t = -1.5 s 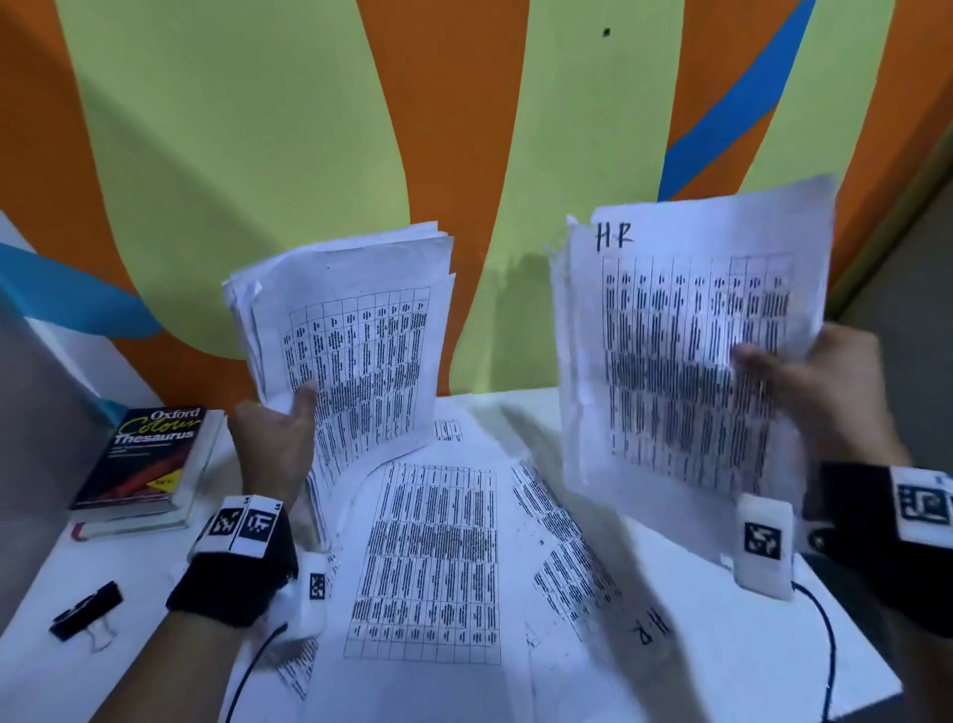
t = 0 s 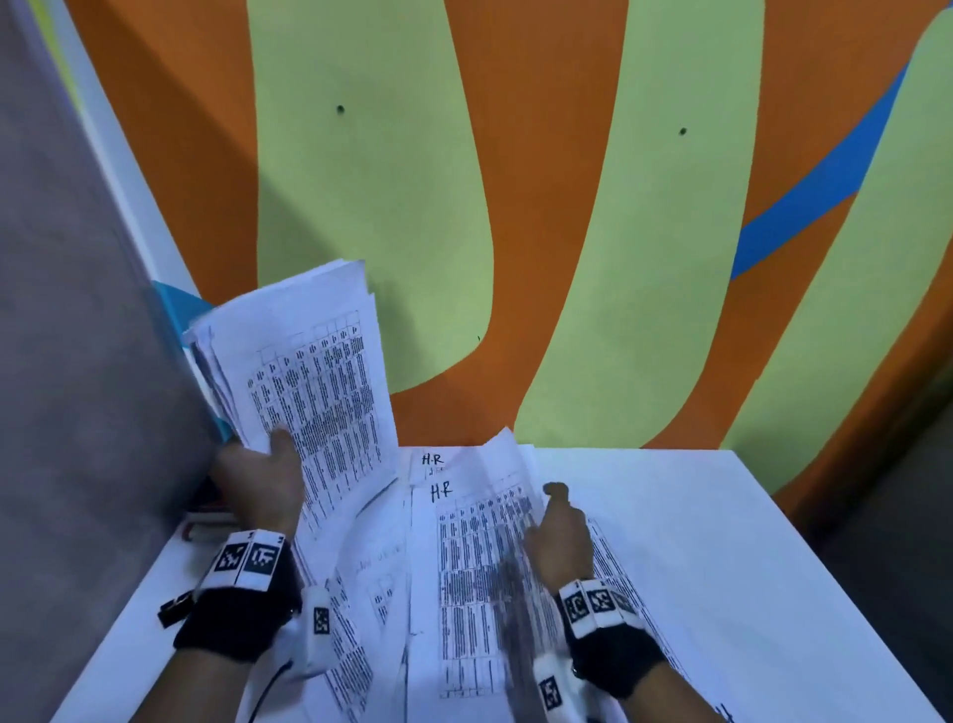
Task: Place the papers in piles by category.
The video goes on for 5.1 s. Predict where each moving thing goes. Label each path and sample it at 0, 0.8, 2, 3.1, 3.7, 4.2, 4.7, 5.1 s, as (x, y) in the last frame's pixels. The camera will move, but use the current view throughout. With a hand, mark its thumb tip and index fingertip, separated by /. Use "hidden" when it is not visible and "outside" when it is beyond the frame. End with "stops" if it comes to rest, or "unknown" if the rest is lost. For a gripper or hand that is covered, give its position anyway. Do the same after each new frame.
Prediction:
thick stack of printed papers: (305, 402) (491, 463) (504, 402) (256, 366) (258, 370) (300, 397) (272, 407) (264, 390)
printed sheets headed HR: (484, 581) (519, 468) hidden hidden hidden hidden hidden hidden
printed sheets with faint handwritten heading: hidden hidden (472, 589) (409, 635) (421, 599) (460, 578) (496, 550) (453, 594)
left hand: (279, 415)/(273, 434) (424, 385)/(459, 400) (467, 409)/(453, 398) (217, 394)/(184, 442) (213, 398)/(178, 446) (249, 419)/(225, 465) (237, 428)/(206, 477) (240, 412)/(210, 456)
right hand: (536, 531)/(540, 500) (577, 414)/(583, 396) (566, 416)/(575, 393) (473, 554)/(485, 564) (480, 546)/(493, 538) (516, 543)/(537, 527) (525, 507)/(556, 505) (508, 565)/(516, 545)

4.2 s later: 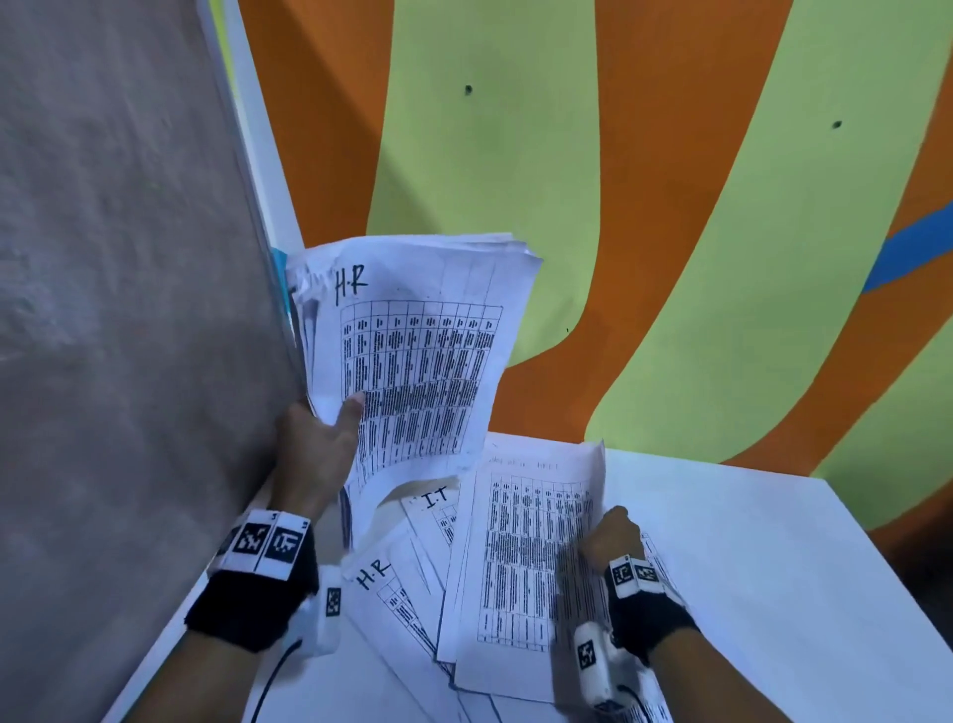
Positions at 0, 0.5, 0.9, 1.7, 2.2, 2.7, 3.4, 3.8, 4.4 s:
thick stack of printed papers: (411, 370) (383, 377) (375, 359) (493, 422) (625, 416) (620, 397) (605, 423) (610, 385) (537, 366)
printed sheets with faint handwritten heading: (529, 566) (581, 546) (522, 581) (628, 447) (646, 416) hidden hidden hidden hidden
printed sheets with upside-down H.R label: hidden hidden hidden hidden (640, 566) (640, 566) (640, 566) (640, 566) (625, 622)
left hand: (363, 386)/(343, 426) (349, 392)/(324, 434) (351, 378)/(326, 416) (527, 432)/(524, 399) (562, 404)/(559, 372) (549, 392)/(540, 357) (555, 413)/(524, 376) (546, 380)/(541, 371) (501, 374)/(486, 403)
right hand: (585, 541)/(607, 528) (608, 507)/(640, 511) (576, 562)/(585, 544) (670, 443)/(661, 460) (675, 429)/(693, 405) (675, 427)/(699, 396) (698, 371)/(710, 320) (683, 379)/(717, 336) (622, 546)/(669, 530)

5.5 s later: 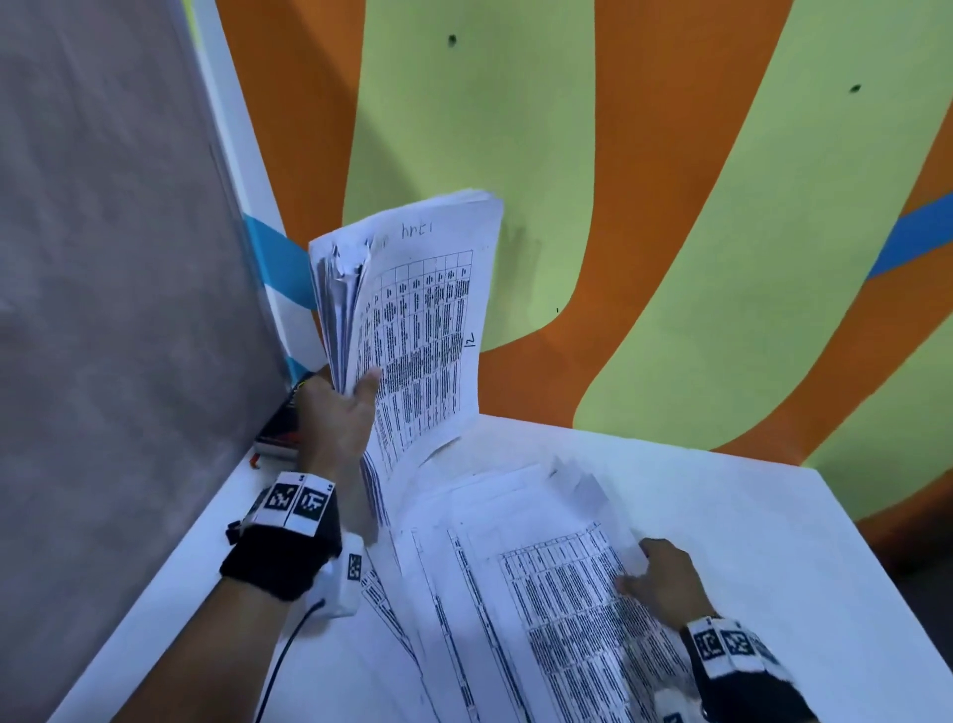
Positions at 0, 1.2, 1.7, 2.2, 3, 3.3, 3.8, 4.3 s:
thick stack of printed papers: (412, 340) (416, 347) (482, 395) (585, 414) (582, 422) (605, 365) (590, 368) (559, 366)
printed sheets with upside-down H.R label: (573, 611) (608, 492) (581, 443) hidden hidden hidden hidden hidden
left hand: (380, 361)/(353, 389) (401, 365)/(370, 399) (523, 428)/(529, 420) (540, 411)/(511, 375) (538, 389)/(521, 359) (544, 329)/(535, 304) (532, 356)/(526, 336) (522, 374)/(512, 395)
right hand: (616, 581)/(627, 569) (672, 457)/(681, 455) (637, 431)/(638, 401) (631, 422)/(674, 375) (667, 371)/(724, 302) (697, 314)/(737, 274) (646, 395)/(659, 370) (616, 385)/(632, 372)

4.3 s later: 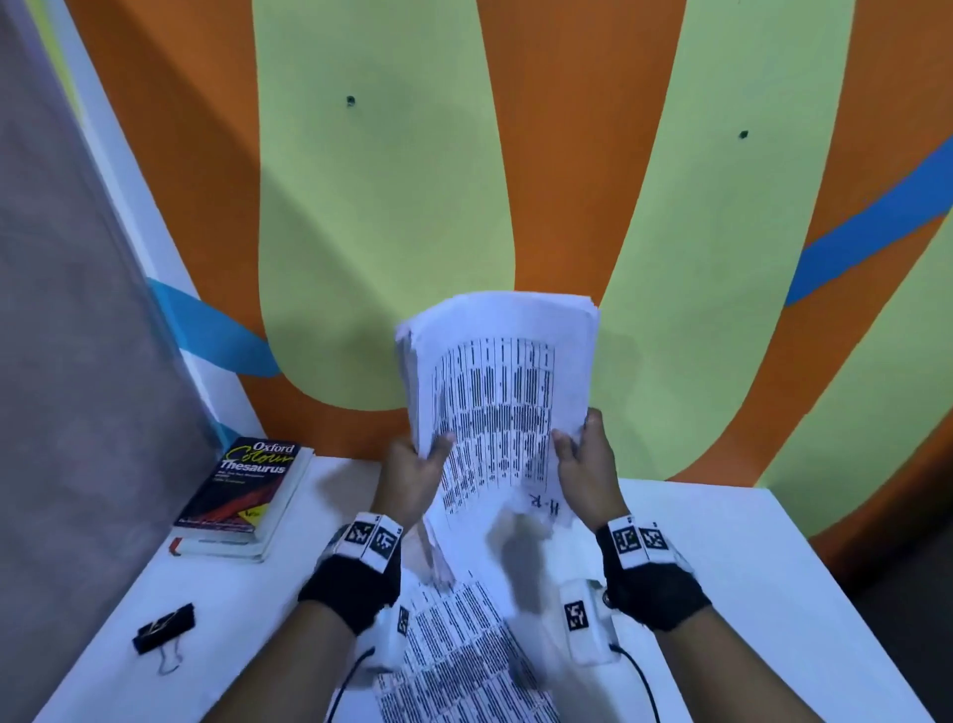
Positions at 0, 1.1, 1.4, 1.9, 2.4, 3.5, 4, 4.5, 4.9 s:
thick stack of printed papers: (496, 417) (228, 405) (233, 403) (236, 400) (266, 410) (502, 525) (528, 412) (517, 466) (519, 453)
printed sheets marked I.T and H.R: (454, 656) (458, 649) (420, 683) (420, 652) (348, 718) (524, 532) hidden hidden hidden
left hand: (455, 430)/(449, 452) (179, 434)/(171, 472) (186, 433)/(174, 480) (192, 429)/(180, 474) (217, 433)/(214, 472) (422, 455)/(464, 471) (461, 430)/(451, 402) (491, 434)/(419, 378) (483, 412)/(466, 393)
right hand: (556, 431)/(572, 415) (520, 549)/(541, 561) (497, 619)/(504, 612) (492, 577)/(504, 580) (448, 639)/(446, 634) (572, 500)/(572, 477) (583, 437)/(620, 443) (586, 404)/(636, 324) (586, 418)/(598, 384)

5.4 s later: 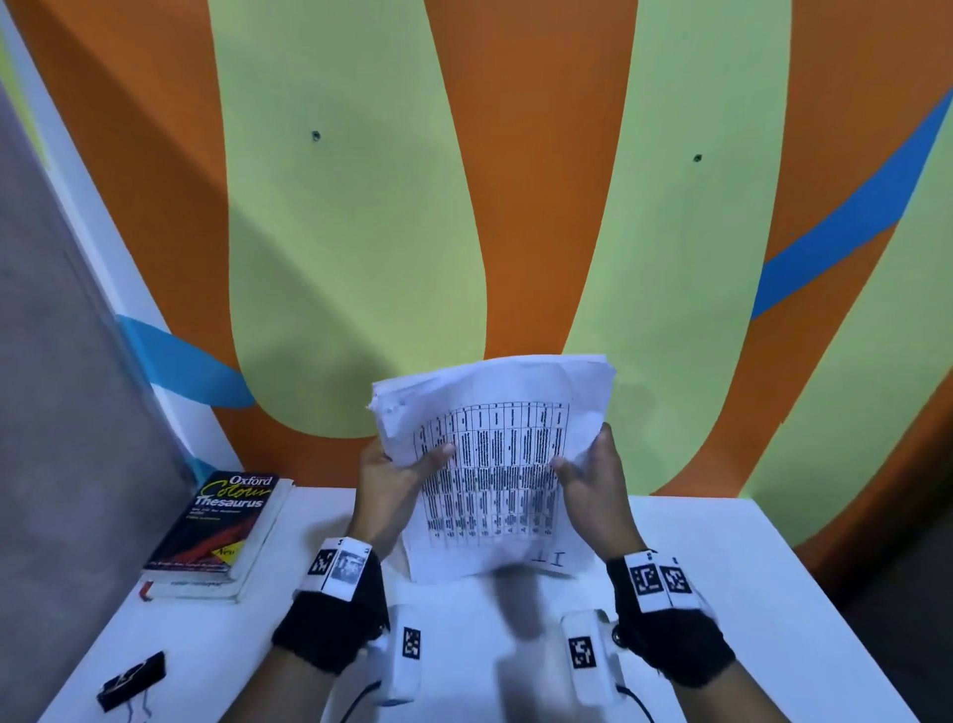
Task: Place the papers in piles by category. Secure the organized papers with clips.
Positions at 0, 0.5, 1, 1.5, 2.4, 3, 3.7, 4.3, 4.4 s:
thick stack of printed papers: (493, 467) (504, 481) (513, 481) (513, 477) (528, 467) (505, 454) (503, 468) (261, 401) (180, 397)
left hand: (452, 447)/(434, 419) (433, 417)/(434, 415) (391, 449)/(379, 434) (415, 490)/(383, 455) (476, 406)/(474, 396) (448, 440)/(420, 404) (443, 469)/(433, 437) (192, 424)/(155, 466) (117, 410)/(90, 452)
right hand: (559, 458)/(573, 440) (533, 440)/(532, 393) (613, 496)/(619, 479) (600, 506)/(616, 478) (562, 376)/(568, 329) (563, 452)/(588, 412) (561, 471)/(579, 443) (380, 450)/(394, 435) (318, 526)/(330, 509)

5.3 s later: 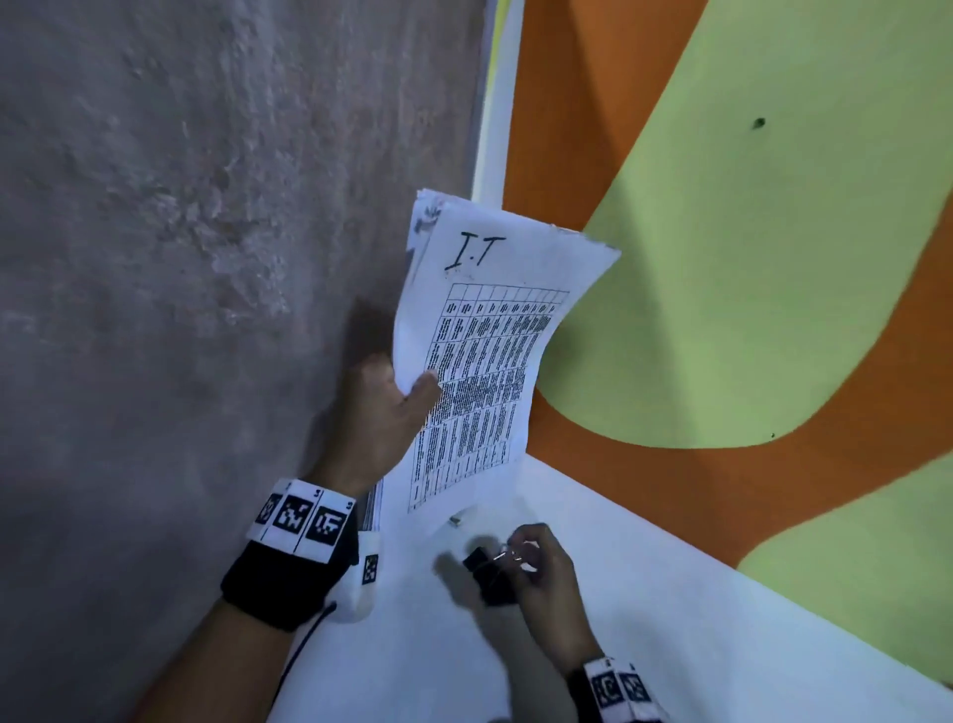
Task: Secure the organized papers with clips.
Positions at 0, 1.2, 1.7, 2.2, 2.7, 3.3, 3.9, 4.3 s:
thick stack of printed papers: (479, 365) (808, 551) (840, 554) (841, 568) (841, 578) (841, 581) (854, 584) (851, 576)
black binder clip: (491, 574) (887, 627) (891, 620) (934, 599) (923, 612) outside hidden hidden
left hand: (435, 368)/(428, 384) (740, 552)/(708, 522) (772, 499)/(762, 457) (769, 485)/(775, 446) (780, 444)/(766, 414) (786, 443)/(769, 407) (790, 450)/(781, 435) (770, 462)/(755, 435)
right hand: (505, 562)/(509, 554) (852, 632)/(857, 617) (843, 622)/(852, 611) (889, 602)/(889, 589) (918, 619)/(883, 594) outside outside unknown

